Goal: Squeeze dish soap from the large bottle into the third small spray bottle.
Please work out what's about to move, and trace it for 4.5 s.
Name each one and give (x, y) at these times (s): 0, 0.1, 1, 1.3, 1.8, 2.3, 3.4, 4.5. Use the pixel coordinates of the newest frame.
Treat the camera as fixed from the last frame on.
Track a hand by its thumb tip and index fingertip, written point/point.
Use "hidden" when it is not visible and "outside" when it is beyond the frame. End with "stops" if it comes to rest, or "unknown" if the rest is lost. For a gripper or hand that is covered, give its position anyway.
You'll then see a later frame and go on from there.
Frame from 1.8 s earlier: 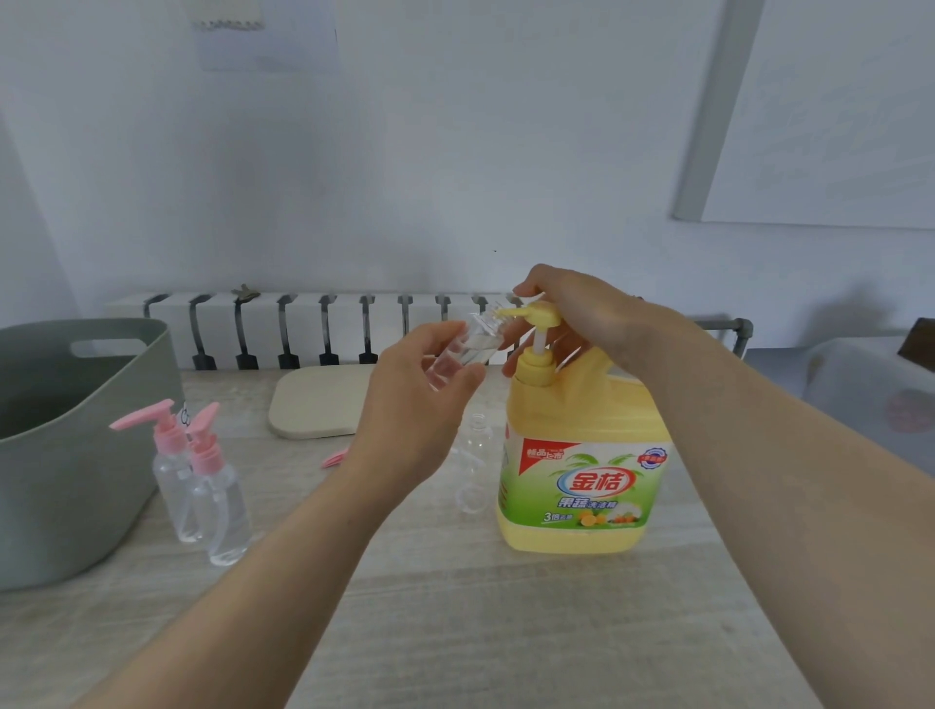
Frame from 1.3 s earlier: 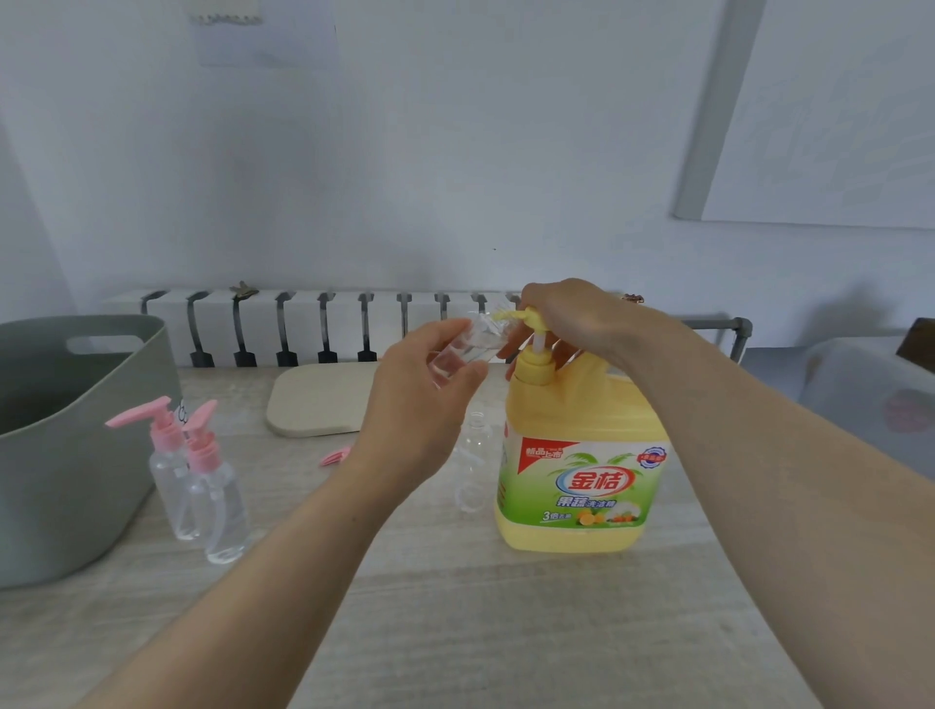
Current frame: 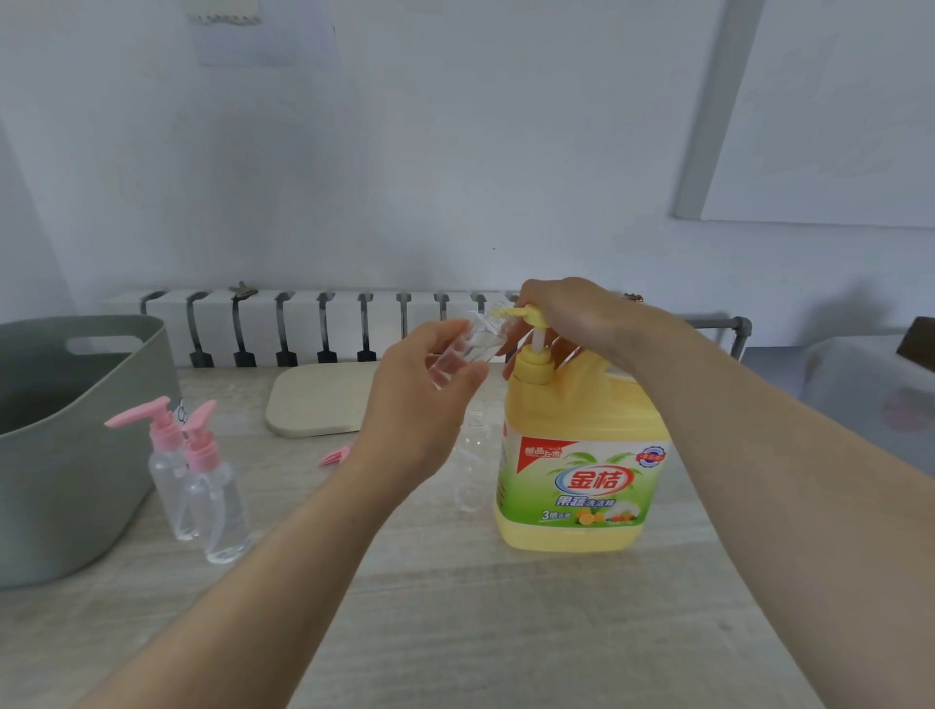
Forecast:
right hand: (526, 297)/(525, 345) (527, 301)/(532, 348) (514, 292)/(499, 346) (521, 292)/(510, 345) (522, 302)/(519, 355) (518, 280)/(502, 325) (515, 296)/(503, 348) (526, 304)/(536, 364)

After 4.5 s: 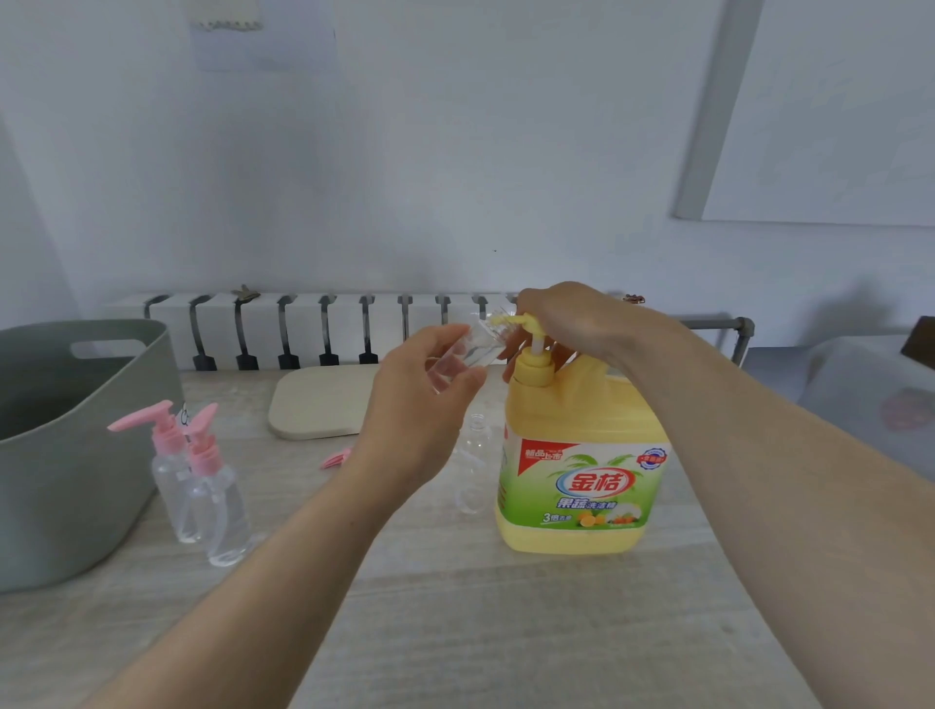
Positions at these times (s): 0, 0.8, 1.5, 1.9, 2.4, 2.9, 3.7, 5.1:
left hand: (477, 361)/(467, 319) (479, 358)/(471, 317) (478, 361)/(468, 318) (480, 359)/(468, 319) (479, 355)/(470, 314) (478, 363)/(469, 321) (479, 358)/(468, 317) (485, 366)/(479, 336)
right hand: (526, 306)/(536, 366) (515, 263)/(502, 323) (521, 312)/(518, 355) (512, 285)/(500, 334) (519, 294)/(506, 346) (524, 304)/(528, 352) (518, 296)/(513, 352) (529, 271)/(529, 333)

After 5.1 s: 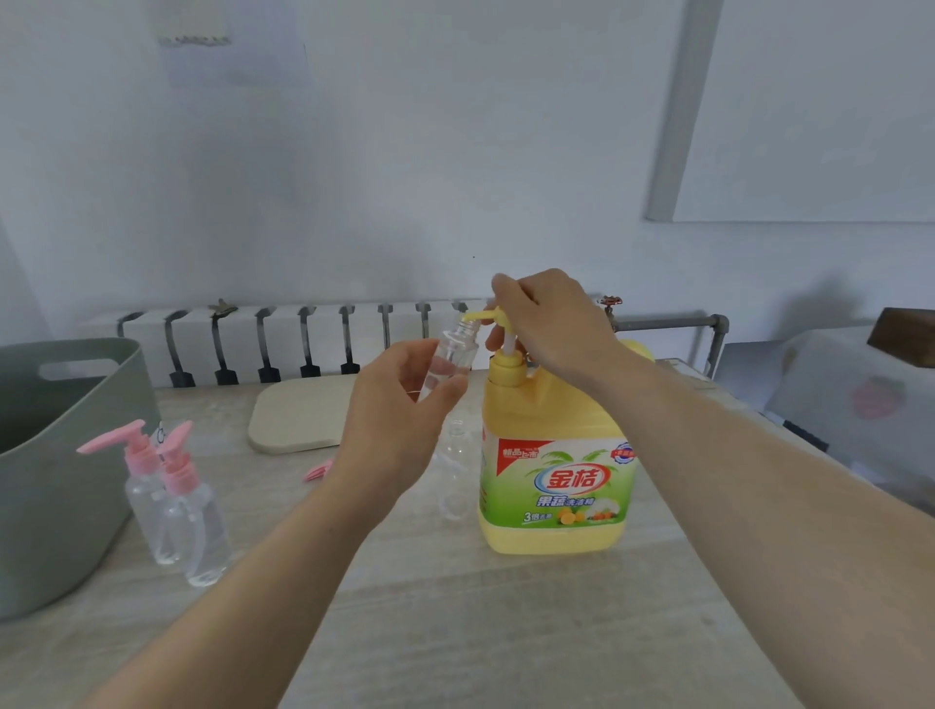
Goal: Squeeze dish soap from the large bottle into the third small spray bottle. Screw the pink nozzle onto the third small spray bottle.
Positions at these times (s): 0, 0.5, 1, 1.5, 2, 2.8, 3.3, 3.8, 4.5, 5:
small clear cylindrical bottle: (447, 367) (434, 372) (314, 420) (245, 516) (270, 528) (249, 560) (269, 540) (254, 526) (255, 519) (259, 512)
pink pump nozzle with tube: (318, 471) (318, 471) (318, 471) (318, 471) (329, 477) (290, 390) (284, 414) (259, 456) (256, 443) (265, 435)
left hand: (459, 373)/(453, 344) (445, 381)/(435, 351) (342, 415)/(318, 392) (277, 518)/(251, 497) (289, 541)/(276, 510) (272, 557)/(247, 535) (292, 532)/(272, 507) (282, 518)/(264, 488) (285, 510)/(260, 478) (291, 503)/(265, 473)
right hand: (500, 278)/(503, 339) (466, 264)/(483, 304) (340, 313)/(327, 322) (337, 477)/(333, 465) (329, 467)/(326, 466) (275, 399)/(288, 383) (266, 416)/(277, 397) (252, 473)/(254, 462) (236, 484)/(272, 449) (230, 474)/(269, 452)

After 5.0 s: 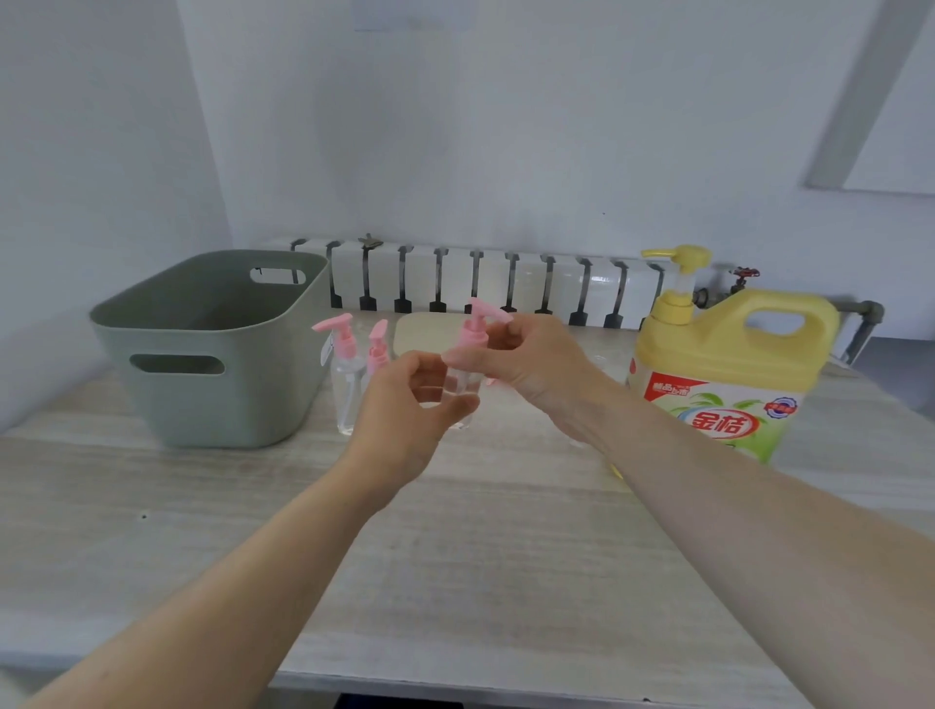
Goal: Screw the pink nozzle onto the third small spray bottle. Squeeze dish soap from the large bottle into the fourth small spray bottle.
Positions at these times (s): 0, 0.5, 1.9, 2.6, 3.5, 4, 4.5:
small clear cylindrical bottle: (460, 390) (451, 382) (415, 400) (333, 440) (323, 437) stops
pink pump nozzle with tube: (473, 329) (455, 322) (411, 328) (329, 394) stops
small clear rounded bottle: (586, 401) (586, 401) (586, 401) (586, 401) (586, 401) (595, 385) (565, 344)
left hand: (476, 392)/(457, 365) (467, 387)/(446, 360) (430, 403)/(426, 386) (348, 443)/(333, 431) (537, 409)/(517, 366) (583, 366)/(596, 388) (571, 362)/(547, 338)
right hand: (443, 356)/(461, 348) (439, 344)/(439, 332) (392, 347)/(386, 348) (398, 404)/(403, 391) (561, 381)/(568, 429) (593, 396)/(590, 434) (611, 328)/(612, 391)

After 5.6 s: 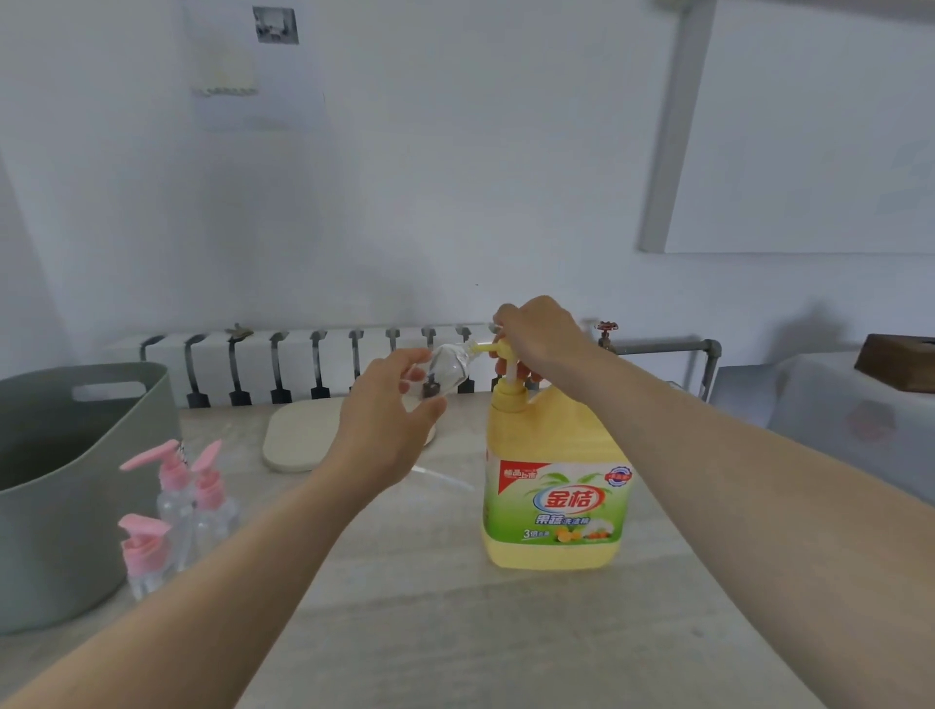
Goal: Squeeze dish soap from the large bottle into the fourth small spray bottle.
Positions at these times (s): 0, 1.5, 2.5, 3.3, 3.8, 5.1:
right hand: (500, 316)/(499, 339) (487, 324)/(490, 373) (502, 351)/(501, 373) (507, 342)/(496, 371) (492, 332)/(488, 383) (491, 328)/(488, 378)

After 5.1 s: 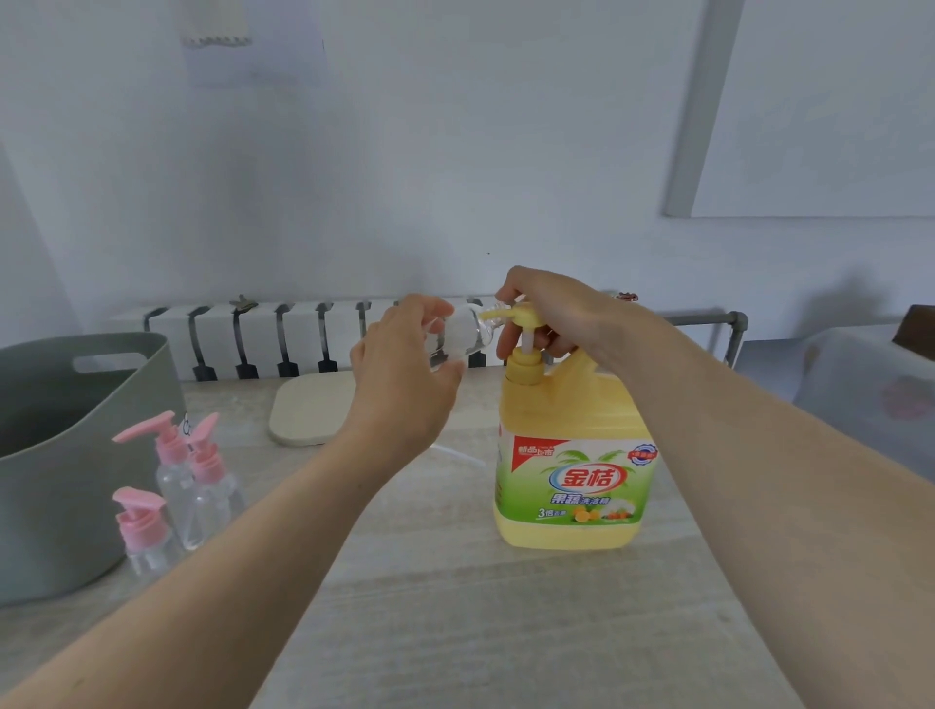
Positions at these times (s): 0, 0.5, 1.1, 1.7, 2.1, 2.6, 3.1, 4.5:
right hand: (504, 291)/(500, 345) (512, 300)/(501, 350) (508, 301)/(500, 350) (507, 299)/(501, 347) (519, 312)/(505, 349) (502, 291)/(500, 345) (511, 305)/(517, 336) (523, 312)/(514, 338)

